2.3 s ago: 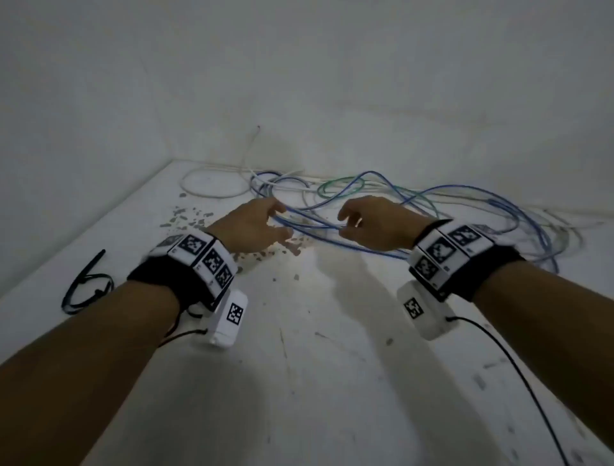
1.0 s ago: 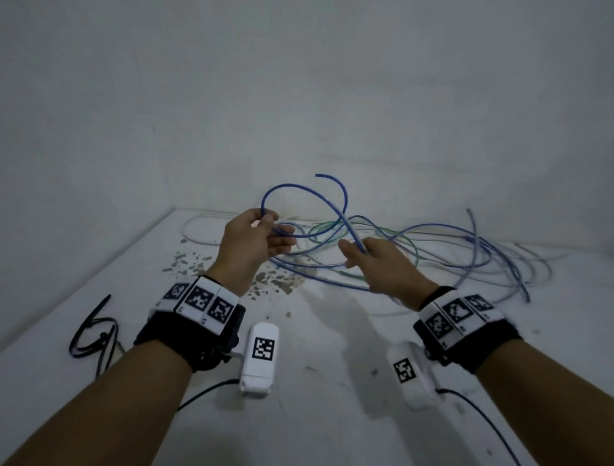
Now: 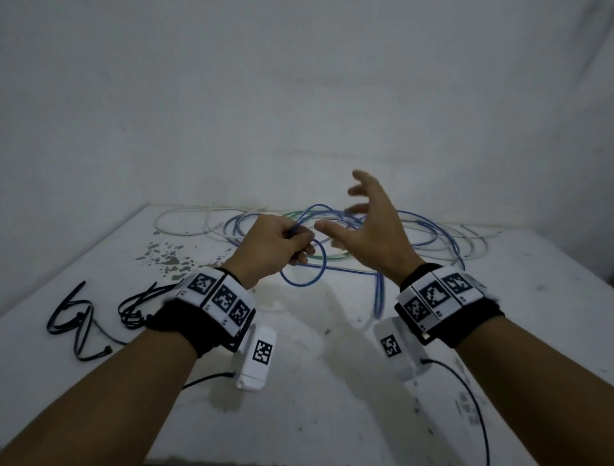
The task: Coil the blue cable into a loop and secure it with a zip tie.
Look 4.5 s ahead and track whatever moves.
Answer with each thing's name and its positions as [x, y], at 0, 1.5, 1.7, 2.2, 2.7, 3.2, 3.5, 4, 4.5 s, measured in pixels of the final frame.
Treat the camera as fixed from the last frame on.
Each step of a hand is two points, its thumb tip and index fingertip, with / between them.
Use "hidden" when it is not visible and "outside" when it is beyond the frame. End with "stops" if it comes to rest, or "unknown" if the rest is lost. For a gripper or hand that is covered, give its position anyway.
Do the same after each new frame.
blue cable: [323, 261] [313, 230] [315, 223] [319, 208] [322, 227] [317, 243] [314, 211] [305, 233] [304, 220]
left hand: [309, 233]/[313, 240] [301, 245]/[298, 242] [288, 227]/[286, 228] [315, 215]/[315, 216] [311, 231]/[309, 227] [312, 250]/[311, 242] [309, 219]/[307, 215] [298, 240]/[300, 235] [298, 228]/[304, 228]
right hand: [316, 222]/[352, 170] [340, 219]/[336, 222] [358, 224]/[352, 227] [324, 233]/[323, 223] [330, 237]/[335, 241] [323, 221]/[331, 241] [336, 216]/[329, 231] [305, 236]/[314, 242] [315, 210]/[318, 241]

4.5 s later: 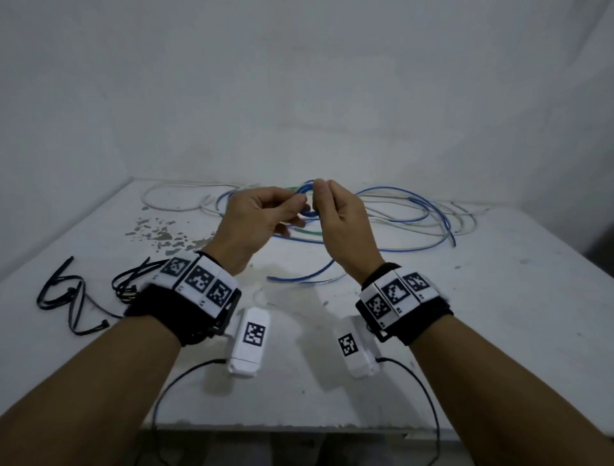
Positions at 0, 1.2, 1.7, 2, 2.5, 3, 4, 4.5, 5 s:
blue cable: [307, 190] [302, 209] [297, 202] [301, 178] [300, 203] [303, 224] [296, 217] [300, 217] [308, 222]
left hand: [300, 199]/[305, 199] [296, 186]/[301, 193] [292, 185]/[296, 192] [297, 186]/[305, 192] [294, 183]/[305, 190] [295, 200]/[301, 208] [291, 182]/[299, 195] [297, 195]/[301, 194] [306, 199]/[309, 196]
right hand: [318, 180]/[320, 212] [304, 173]/[311, 205] [303, 168]/[310, 201] [317, 169]/[303, 197] [312, 167]/[295, 199] [304, 182]/[298, 218] [298, 181]/[293, 210] [301, 180]/[309, 213] [309, 177]/[317, 207]

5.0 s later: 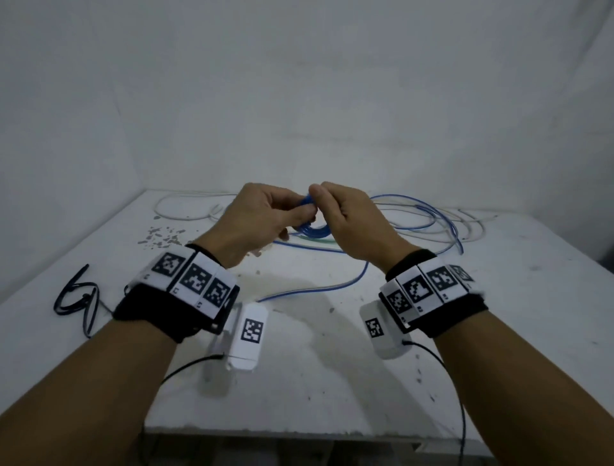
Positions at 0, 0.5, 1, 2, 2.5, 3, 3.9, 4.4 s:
blue cable: [313, 229] [311, 218] [311, 219] [318, 212] [319, 202] [308, 196] [312, 187] [309, 223]
left hand: [311, 206]/[314, 204] [308, 203]/[312, 201] [307, 194]/[309, 191] [310, 191]/[316, 189] [313, 192]/[319, 186] [306, 201]/[319, 198] [314, 195]/[321, 205] [311, 191]/[320, 200]
right hand: [314, 185]/[322, 214] [316, 178]/[320, 210] [312, 180]/[319, 213] [312, 176]/[320, 209] [315, 168]/[335, 209] [319, 175]/[318, 206] [330, 174]/[321, 205] [321, 178]/[310, 208]

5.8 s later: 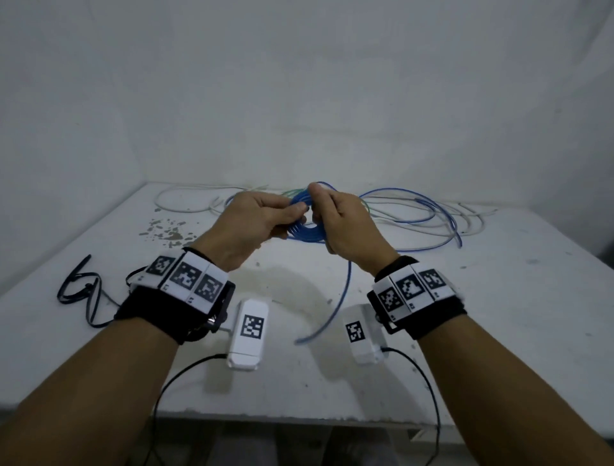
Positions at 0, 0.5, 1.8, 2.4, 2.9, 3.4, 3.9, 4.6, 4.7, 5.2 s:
blue cable: [307, 229] [306, 204] [327, 194] [318, 228] [323, 241] [316, 239] [226, 231] [44, 284] [49, 283] [87, 272]
black zip tie: [88, 310] [88, 310] [88, 310] [88, 310] [88, 310] [88, 310] [88, 310] [62, 310] [70, 312] [86, 252]
left hand: [301, 203]/[308, 205] [304, 210]/[307, 208] [295, 203]/[279, 211] [306, 206]/[320, 193] [314, 219]/[327, 221] [302, 213]/[314, 205] [204, 207]/[221, 202] [16, 252]/[35, 259] [26, 251]/[45, 257] [66, 240]/[82, 246]
right hand: [314, 182]/[322, 217] [319, 178]/[324, 223] [358, 174]/[342, 206] [330, 184]/[331, 225] [335, 188]/[326, 223] [320, 199]/[319, 205] [218, 230]/[230, 207] [82, 327]/[103, 315] [94, 340]/[107, 326] [127, 248]/[119, 251]

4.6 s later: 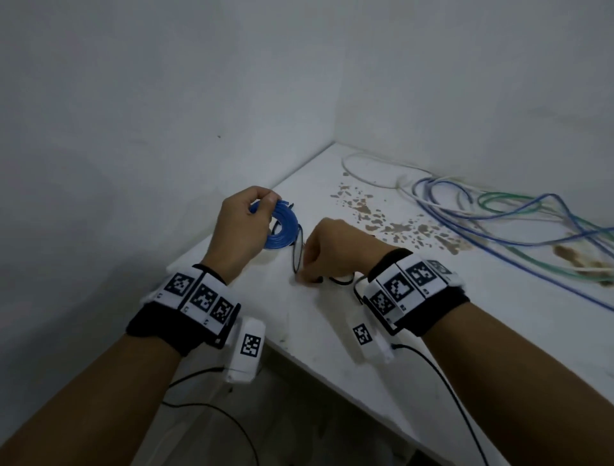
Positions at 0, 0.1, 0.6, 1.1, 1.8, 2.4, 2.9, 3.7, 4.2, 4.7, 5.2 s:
blue cable: [281, 228] [282, 227] [322, 233] [501, 285] outside outside outside outside [594, 370] [591, 367] [582, 375]
black zip tie: [296, 259] [296, 263] [360, 223] [514, 275] outside outside outside [610, 308] [599, 324] [600, 320] [591, 333]
left hand: [271, 192]/[280, 202] [277, 193]/[286, 202] [312, 194]/[321, 203] [451, 217]/[453, 228] [585, 267]/[598, 263] [564, 266]/[569, 283] [566, 267]/[565, 298] [546, 285]/[549, 306] [520, 284]/[517, 311] [514, 279]/[534, 291] [510, 290]/[525, 310]
right hand: [297, 277]/[312, 272] [300, 293]/[310, 283] [376, 225]/[369, 226] [510, 261]/[493, 266] [555, 295]/[522, 310] [558, 300]/[545, 273] [559, 292]/[543, 273] [559, 296]/[552, 281] [558, 277]/[547, 288] [556, 269]/[557, 286] [545, 279]/[546, 293]

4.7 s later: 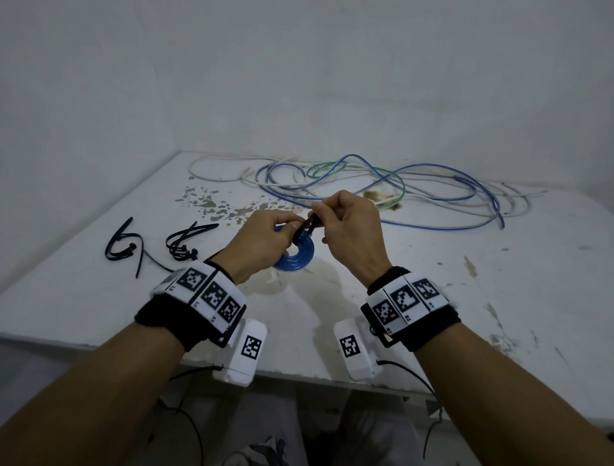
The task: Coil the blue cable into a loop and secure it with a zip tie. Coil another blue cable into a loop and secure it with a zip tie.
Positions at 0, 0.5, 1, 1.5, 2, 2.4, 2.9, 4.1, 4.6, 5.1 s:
blue cable: [296, 254] [295, 261] [290, 260] [290, 273] [245, 238] [153, 177] [140, 186] [150, 189] stops
black zip tie: [310, 224] [305, 234] [306, 231] [305, 234] [268, 214] [163, 149] [128, 163] [146, 166] stops
blue cable: [382, 179] [382, 179] [382, 179] [382, 179] [382, 179] [382, 179] [382, 179] [325, 140] [368, 154] [369, 180]
left hand: [296, 219]/[312, 224] [297, 228]/[311, 240] [297, 226]/[313, 231] [293, 234]/[306, 249] [233, 224]/[246, 230] [150, 176]/[146, 181] [135, 178]/[135, 186] [272, 147]/[280, 161] [351, 182]/[357, 184] [367, 219]/[375, 214]
right hand: [315, 203]/[317, 214] [311, 212]/[312, 222] [319, 201]/[323, 213] [318, 204]/[324, 215] [295, 188]/[296, 200] [215, 169]/[228, 186] [197, 194]/[212, 201] [354, 133]/[346, 135] [404, 160]/[398, 172] [388, 188]/[398, 187]

